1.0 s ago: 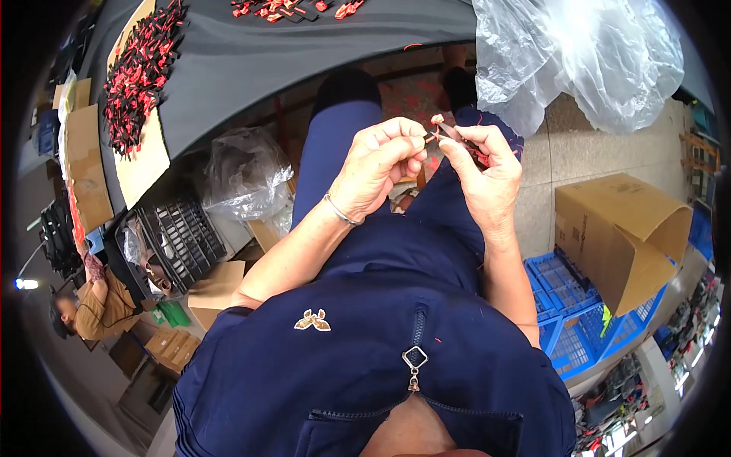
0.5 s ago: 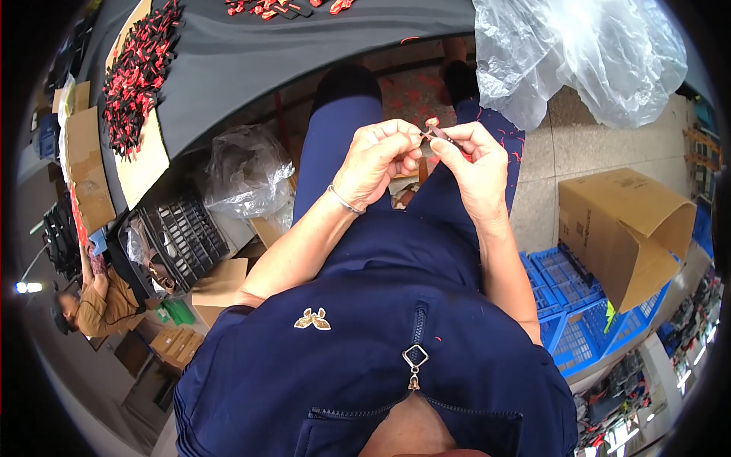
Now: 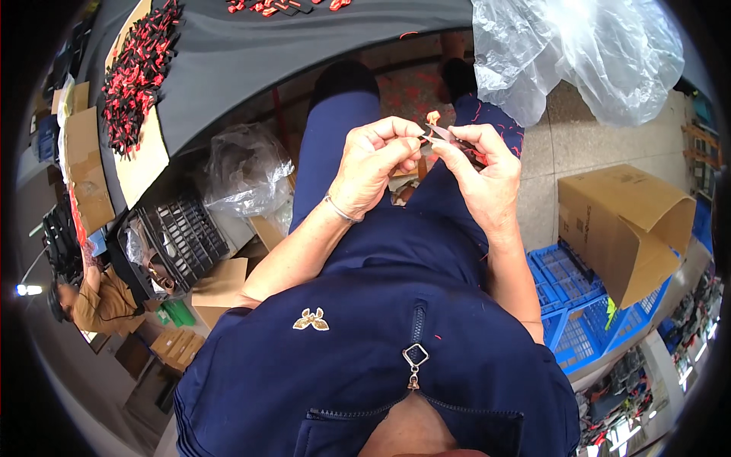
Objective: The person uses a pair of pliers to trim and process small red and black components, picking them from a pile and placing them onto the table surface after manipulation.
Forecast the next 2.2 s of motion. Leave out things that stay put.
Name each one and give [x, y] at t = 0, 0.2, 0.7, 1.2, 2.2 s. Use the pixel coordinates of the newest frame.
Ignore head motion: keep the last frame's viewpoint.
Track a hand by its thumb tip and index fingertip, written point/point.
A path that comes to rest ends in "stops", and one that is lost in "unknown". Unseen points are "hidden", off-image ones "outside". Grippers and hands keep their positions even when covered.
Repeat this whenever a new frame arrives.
small metal thread snips: [452, 139] [454, 144] [469, 134] [474, 130] [444, 145]
left hand: [415, 140]/[419, 140] [415, 143]/[419, 141] [411, 147]/[420, 143] [419, 158]/[419, 138] [405, 141]/[413, 142]
right hand: [439, 147]/[452, 138] [441, 151]/[458, 142] [456, 144]/[466, 131] [445, 126]/[450, 129] [436, 148]/[451, 145]

